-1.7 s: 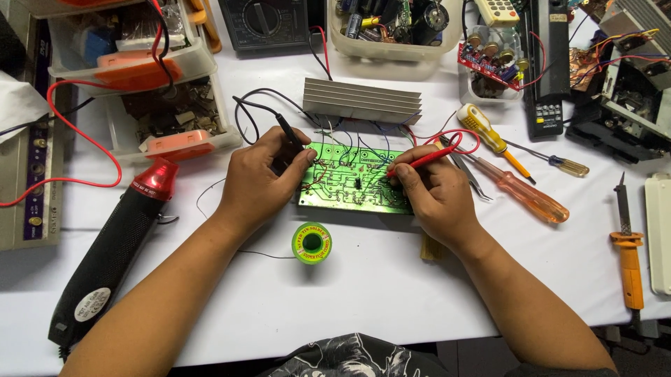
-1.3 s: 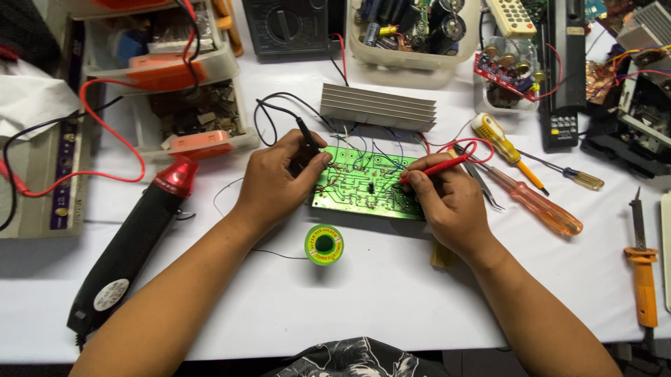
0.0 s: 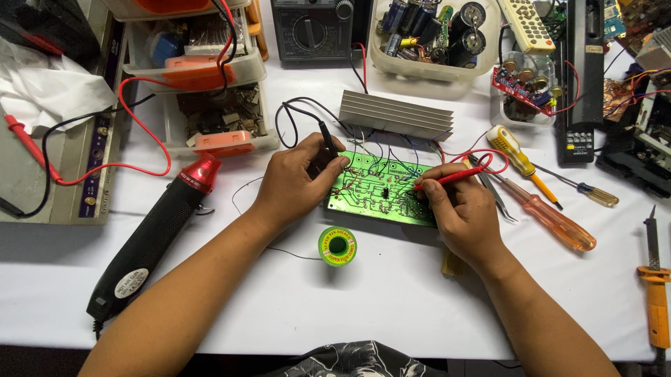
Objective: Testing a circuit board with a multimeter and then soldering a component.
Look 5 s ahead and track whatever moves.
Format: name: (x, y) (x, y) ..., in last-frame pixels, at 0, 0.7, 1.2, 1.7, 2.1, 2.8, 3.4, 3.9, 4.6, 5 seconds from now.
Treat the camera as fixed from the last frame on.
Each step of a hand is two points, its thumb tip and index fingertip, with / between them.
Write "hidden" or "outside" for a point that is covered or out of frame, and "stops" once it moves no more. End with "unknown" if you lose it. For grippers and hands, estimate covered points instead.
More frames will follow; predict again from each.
red multimeter probe: (454, 176) (456, 175) (454, 176) (453, 176) (454, 175) (474, 185) (475, 179) (474, 177) (488, 164) (475, 168)
right hand: (430, 177)/(423, 176) (433, 178)/(425, 178) (434, 181)/(424, 182) (434, 180)/(425, 180) (431, 179)/(424, 180) (448, 184)/(441, 181) (452, 180)/(445, 176) (448, 177)/(441, 174) (465, 163)/(461, 161) (458, 166)/(452, 163)

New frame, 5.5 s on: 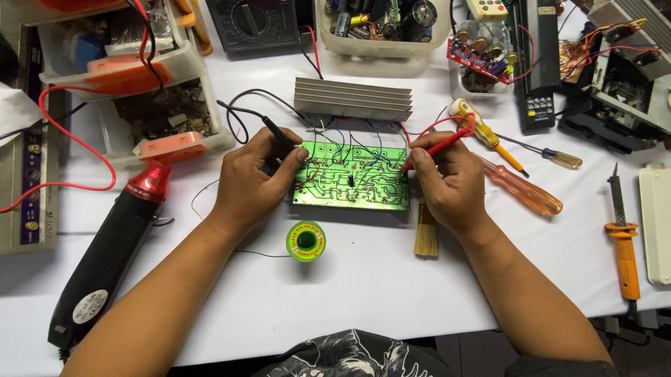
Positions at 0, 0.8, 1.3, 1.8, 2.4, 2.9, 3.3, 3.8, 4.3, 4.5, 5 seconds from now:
red multimeter probe: (436, 148) (415, 156) (423, 156) (413, 169) (406, 166) (408, 165) (406, 165) (408, 163) (418, 165) stops
right hand: (417, 149)/(411, 146) (393, 158)/(388, 154) (401, 156)/(398, 156) (385, 173)/(383, 170) (381, 169)/(377, 165) (383, 169)/(377, 165) (383, 169)/(377, 167) (384, 167)/(380, 165) (393, 167)/(389, 165) (392, 167)/(388, 166) (388, 171)/(384, 169)

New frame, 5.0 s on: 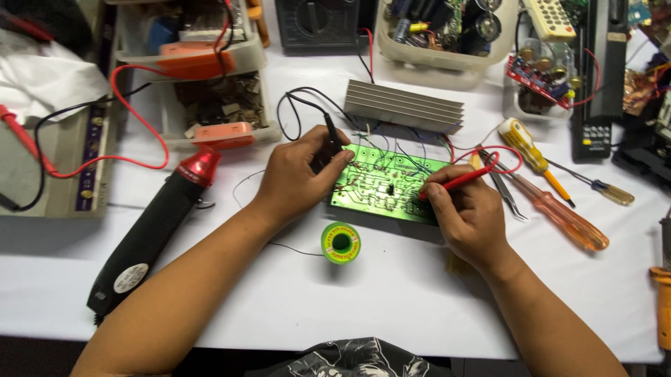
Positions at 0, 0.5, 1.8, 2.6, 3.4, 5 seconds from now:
red multimeter probe: (457, 182) (456, 181) (505, 215) stops
black multimeter probe: (333, 134) (332, 131) (322, 154) (322, 156) (314, 168) (314, 168)
orange-handled soldering iron: (665, 283) (665, 283) (665, 283) outside outside hidden
left hand: (350, 155)/(348, 142) (348, 152)/(347, 143) (303, 170)/(287, 163) (297, 169)/(281, 167) (461, 344)/(487, 321) (417, 197)/(426, 200)
right hand: (433, 184)/(428, 181) (433, 184)/(427, 179) (548, 217)/(575, 212) outside/(661, 303) outside outside

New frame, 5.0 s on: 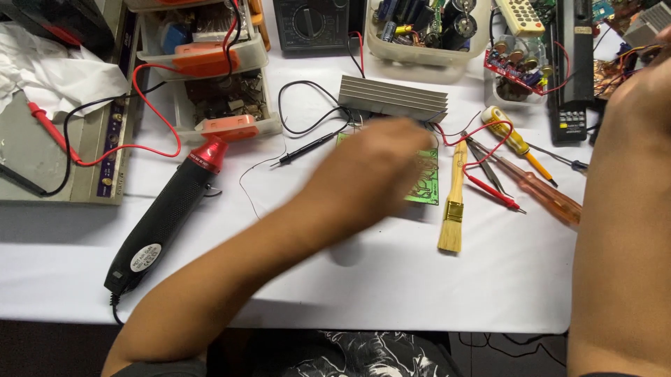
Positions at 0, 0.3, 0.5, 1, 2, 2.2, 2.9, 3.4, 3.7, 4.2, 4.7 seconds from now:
orange-handled soldering iron: hidden hidden outside (459, 135) (442, 132) (465, 128) (527, 107) outside (588, 35) (497, 127) (520, 133)
green circuit board: (390, 171) (390, 171) (390, 171) (388, 168) (390, 153) stops
thin solder wire strand: (253, 207) (253, 207) (253, 207) (253, 207) (253, 207) (253, 207) (264, 234) (280, 197) (298, 211) (300, 212) (303, 215)
left hand: (409, 166)/(417, 168) (283, 136)/(269, 146) (271, 137)/(270, 146) (269, 145)/(273, 150) (277, 160)/(274, 162) (270, 163)/(266, 167) (275, 157)/(273, 158) (324, 101)/(329, 104) (353, 130)/(355, 127) (359, 146)/(359, 142) (366, 165)/(366, 163)
right hand: (668, 54)/(669, 41) outside outside (425, 195)/(444, 169) (415, 181)/(428, 171) (424, 175)/(445, 160) (488, 150)/(505, 140) outside (618, 49)/(595, 48) (541, 123)/(497, 119) (565, 124)/(526, 127)

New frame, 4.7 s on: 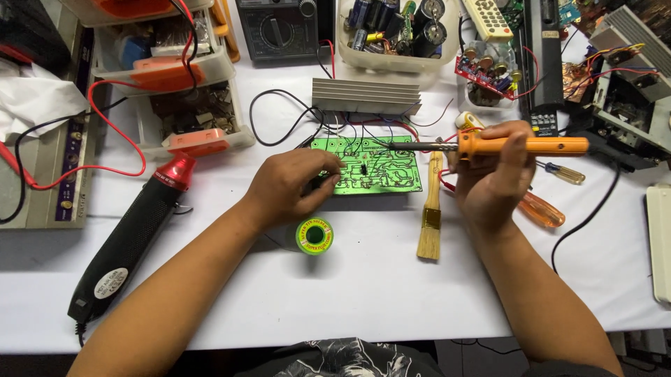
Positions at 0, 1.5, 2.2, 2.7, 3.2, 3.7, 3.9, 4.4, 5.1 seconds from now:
orange-handled soldering iron: (482, 146) (527, 130) (475, 138) (460, 142) (467, 129) (474, 115) (463, 135) (455, 146) (449, 147)
thin solder wire strand: (268, 237) (278, 222) (274, 234) (276, 227) (272, 227) (268, 225) (274, 225) stops
left hand: (337, 178)/(336, 176) (354, 149)/(351, 156) (337, 149)/(339, 144) (333, 149)/(333, 144) (323, 142)/(324, 139) (328, 148)/(329, 145) (330, 147)/(331, 144) (333, 153)/(332, 153) (334, 154)/(333, 155)
right hand: (529, 134)/(492, 136) (575, 121)/(538, 126) (510, 112)/(483, 131) (494, 114)/(473, 137) outside (504, 85)/(483, 106) (499, 106)/(474, 130) (478, 119)/(463, 141) (470, 124)/(459, 141)

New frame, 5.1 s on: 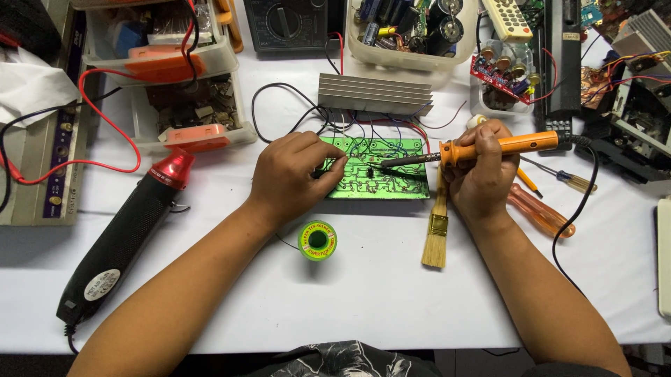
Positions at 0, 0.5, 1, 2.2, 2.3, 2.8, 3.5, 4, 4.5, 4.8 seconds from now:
left hand: (341, 156)/(339, 157) (340, 155)/(339, 155) (342, 156)/(340, 156) (345, 158)/(343, 155) (345, 158)/(344, 156) (347, 147)/(347, 145) (352, 151)/(351, 146) (356, 153)/(353, 151) stops
right hand: (485, 129)/(472, 147) (487, 128)/(475, 146) (483, 129)/(471, 147) (483, 129)/(471, 147) (483, 130)/(470, 147) (501, 130)/(484, 146) (499, 132)/(485, 150) (495, 133)/(480, 152) stops

